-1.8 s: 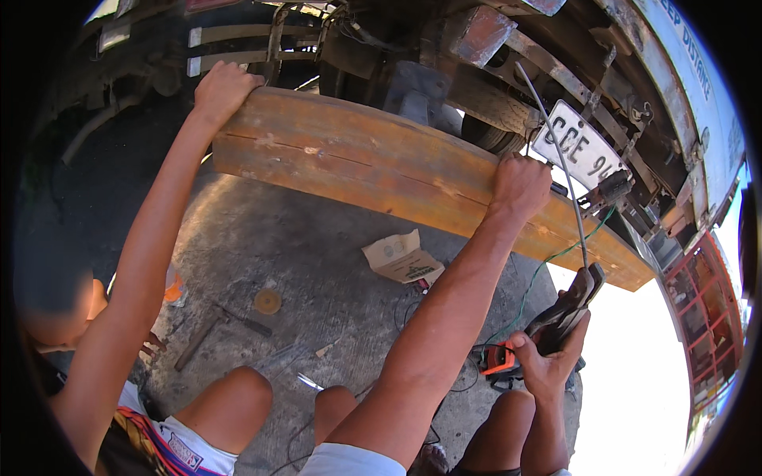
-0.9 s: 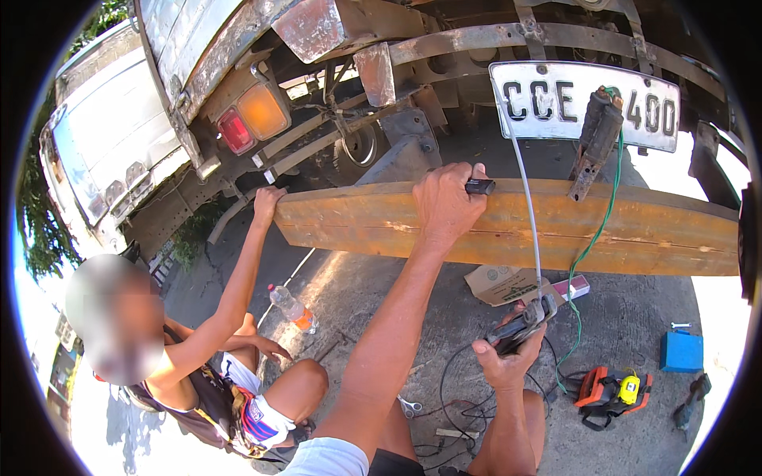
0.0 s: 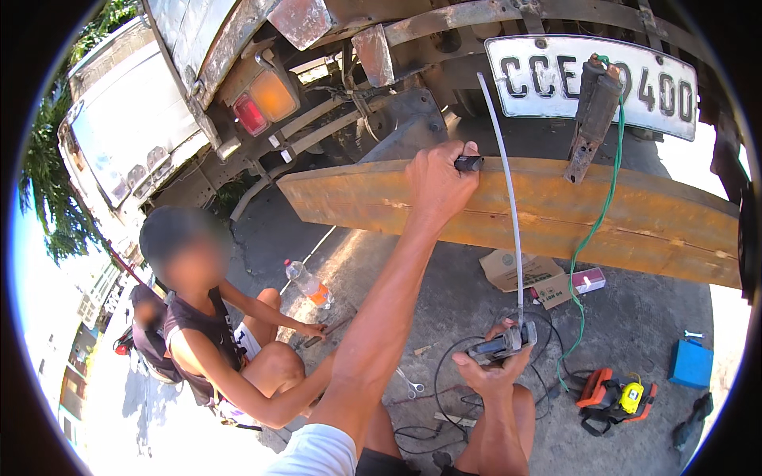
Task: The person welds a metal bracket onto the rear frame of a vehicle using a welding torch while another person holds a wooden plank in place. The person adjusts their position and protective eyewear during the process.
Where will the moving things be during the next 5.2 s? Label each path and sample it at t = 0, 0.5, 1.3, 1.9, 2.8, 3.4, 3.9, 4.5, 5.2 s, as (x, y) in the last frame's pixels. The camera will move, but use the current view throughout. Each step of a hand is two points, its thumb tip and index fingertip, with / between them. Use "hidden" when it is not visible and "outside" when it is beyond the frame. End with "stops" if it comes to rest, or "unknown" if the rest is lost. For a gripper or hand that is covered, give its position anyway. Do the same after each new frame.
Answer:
welding electrode holder with rod: (504, 344) (504, 393) outside outside hidden hidden hidden hidden hidden
small black stick-shaped tool: (468, 163) (496, 185) (502, 221) outside hidden outside (142, 456) (167, 454) (181, 389)
left hand: (472, 154)/(466, 152) (487, 172)/(482, 174) (495, 220)/(483, 194) outside unknown
right hand: (444, 361)/(507, 325) (426, 400)/(511, 364) outside/(601, 475) outside unknown

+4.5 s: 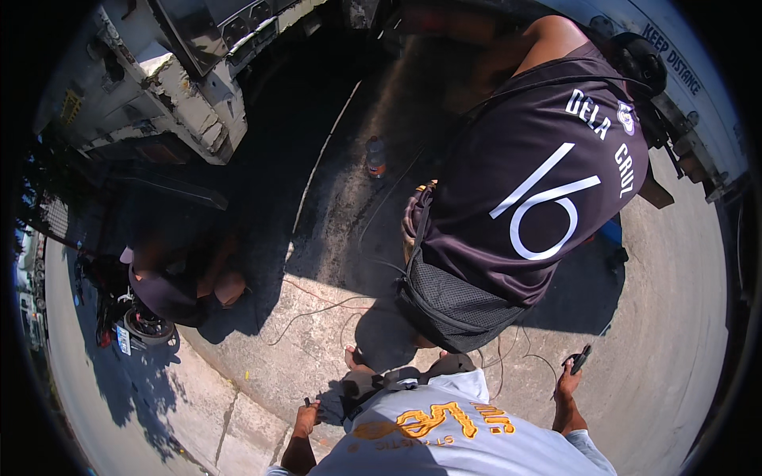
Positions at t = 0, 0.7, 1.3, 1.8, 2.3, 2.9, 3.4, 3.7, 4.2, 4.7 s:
welding electrode holder with rod: (580, 359) outside (438, 441) (427, 425) (402, 308) (450, 183) (490, 150) (503, 149) (500, 143) (496, 130)
small black stick-shaped tool: (307, 402) (279, 311) (349, 225) (393, 146) (431, 90) (464, 94) (469, 93) (475, 94) (486, 95) (489, 96)
left hand: (317, 398)/(320, 406) (287, 311)/(283, 320) (360, 224)/(351, 234) (402, 145)/(397, 154) (440, 88)/(441, 90) (474, 93)/(468, 95) (480, 93)/(476, 92) stops
right hand: (569, 359)/(569, 364) outside (449, 434)/(434, 431) (442, 416)/(428, 410) (409, 293)/(406, 308) (447, 187)/(460, 184) (480, 146)/(495, 150) (490, 143)/(501, 150) (485, 137)/(496, 146) (482, 126)/(492, 139)

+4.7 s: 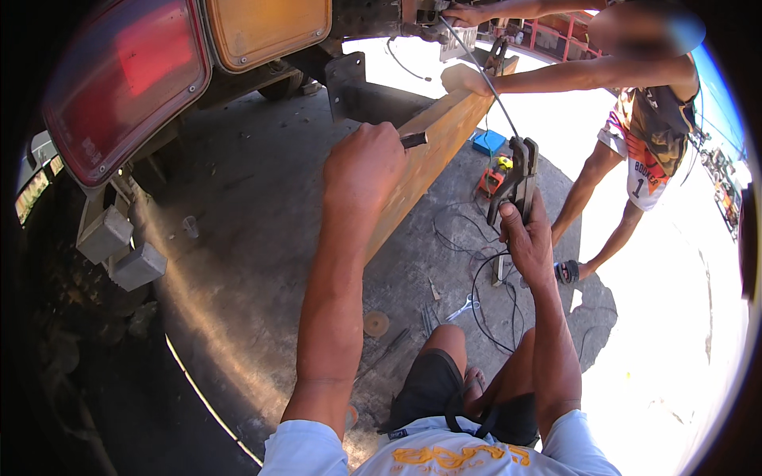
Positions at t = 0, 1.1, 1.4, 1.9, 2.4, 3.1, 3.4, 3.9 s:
welding electrode holder with rod: (519, 181) (504, 169) (509, 168) (511, 164) (506, 140) (477, 137) stops
small black stick-shaped tool: (412, 139) (402, 148) (403, 148) (408, 153) (477, 133) (453, 142) (456, 147) (457, 147)
left hand: (405, 151)/(381, 155) (402, 151)/(376, 156) (399, 155)/(374, 154) (399, 157)/(377, 152) (496, 149)/(446, 153) (454, 158)/(428, 155) (451, 157)/(438, 152) (444, 157)/(436, 152)
right hand: (503, 201)/(509, 204) (491, 191)/(500, 185) (494, 192)/(506, 182) (497, 187)/(511, 166) (466, 183)/(515, 120) (454, 173)/(489, 125) (454, 175)/(486, 130) (453, 172)/(484, 129)

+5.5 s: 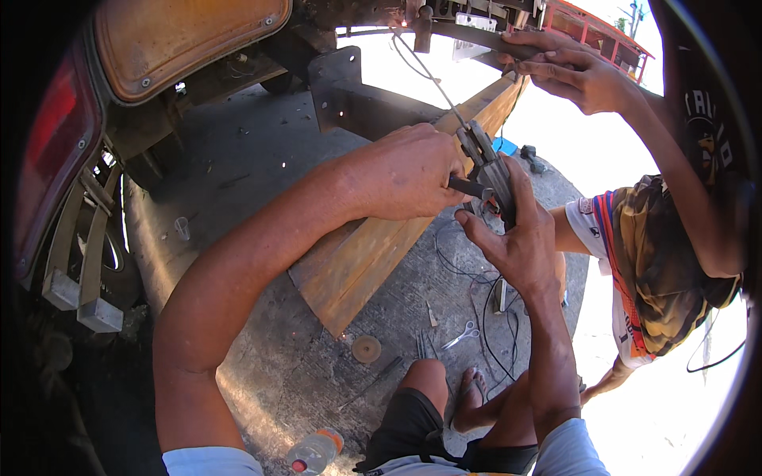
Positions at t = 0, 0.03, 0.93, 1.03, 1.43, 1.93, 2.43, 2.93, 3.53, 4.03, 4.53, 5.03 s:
welding electrode holder with rod: (489, 170) (490, 170) (497, 160) (497, 160) (497, 157) (493, 160) (495, 158) (496, 154) (497, 150) (497, 154) (498, 150) (497, 147)
small black stick-shaped tool: (469, 187) (469, 186) (475, 176) stops
left hand: (454, 198)/(440, 188) (452, 199)/(439, 188) (453, 186)/(442, 186) (454, 185)/(439, 187) (454, 185)/(437, 184) (459, 188)/(441, 185) (455, 188)/(446, 180) (460, 191)/(451, 175) (464, 192)/(448, 167) (462, 192)/(449, 173) (465, 192)/(450, 168) (469, 195)/(449, 164)
right hand: (462, 217)/(504, 156) (462, 217)/(504, 156) (464, 204)/(509, 149) (464, 205)/(508, 147) (465, 202)/(508, 147) (464, 208)/(503, 145) (467, 202)/(507, 145) (466, 196)/(510, 144) (467, 193)/(507, 140) (468, 197)/(505, 137) (467, 193)/(506, 137) (467, 190)/(507, 136)

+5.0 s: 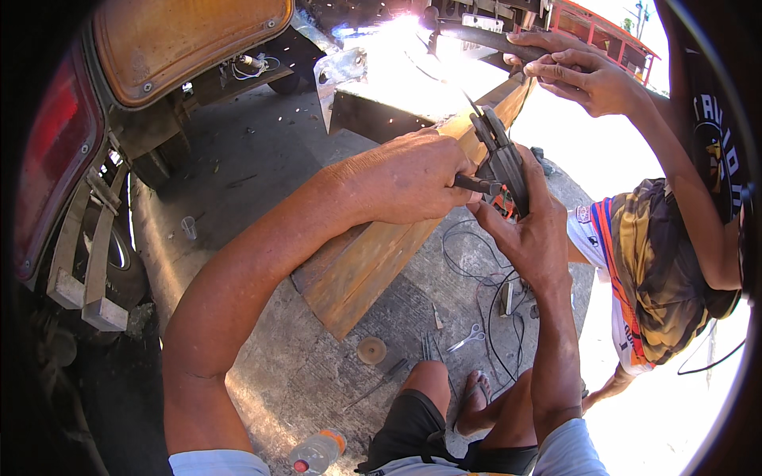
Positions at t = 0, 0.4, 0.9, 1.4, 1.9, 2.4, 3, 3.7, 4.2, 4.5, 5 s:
left hand: (474, 209)/(454, 177) (472, 207)/(453, 176) (472, 207)/(455, 180) (472, 208)/(452, 179) (472, 204)/(456, 175) (473, 203)/(454, 173) (477, 206)/(460, 171) (476, 198)/(474, 161) (470, 188)/(469, 159) (471, 191)/(468, 166) (475, 192)/(470, 166)

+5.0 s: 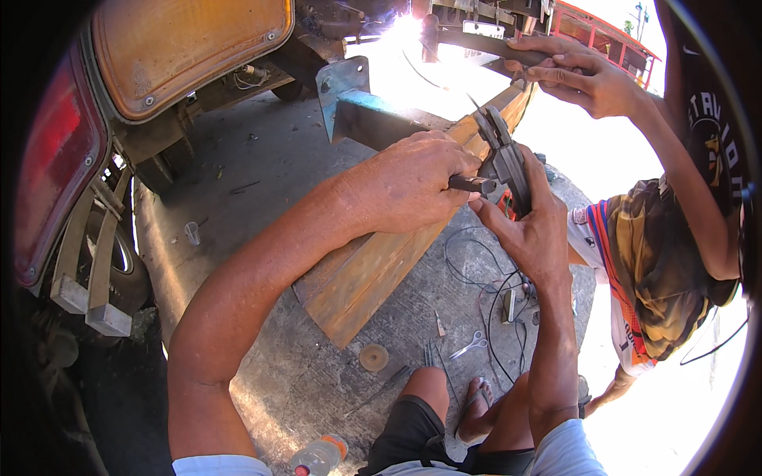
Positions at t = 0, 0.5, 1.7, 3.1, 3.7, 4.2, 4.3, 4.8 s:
welding electrode holder with rod: (505, 159) (509, 164) (506, 155) (530, 171) (520, 176) (483, 115) (482, 111) (478, 105)
small black stick-shaped tool: (472, 183) (472, 189) (472, 182) (463, 195) (452, 189) (433, 155) (432, 151) (434, 149)
left hand: (473, 195)/(467, 171) (472, 202)/(471, 173) (474, 197)/(466, 174) (469, 206)/(475, 169) (483, 203)/(474, 180) (459, 160)/(444, 157) (458, 156)/(445, 152) (460, 150)/(446, 148)
right hand: (476, 204)/(513, 150) (479, 206)/(517, 153) (475, 200)/(514, 146) (495, 214)/(533, 163) (479, 222)/(540, 165) (458, 165)/(508, 99) (456, 161)/(506, 93) (459, 155)/(502, 90)

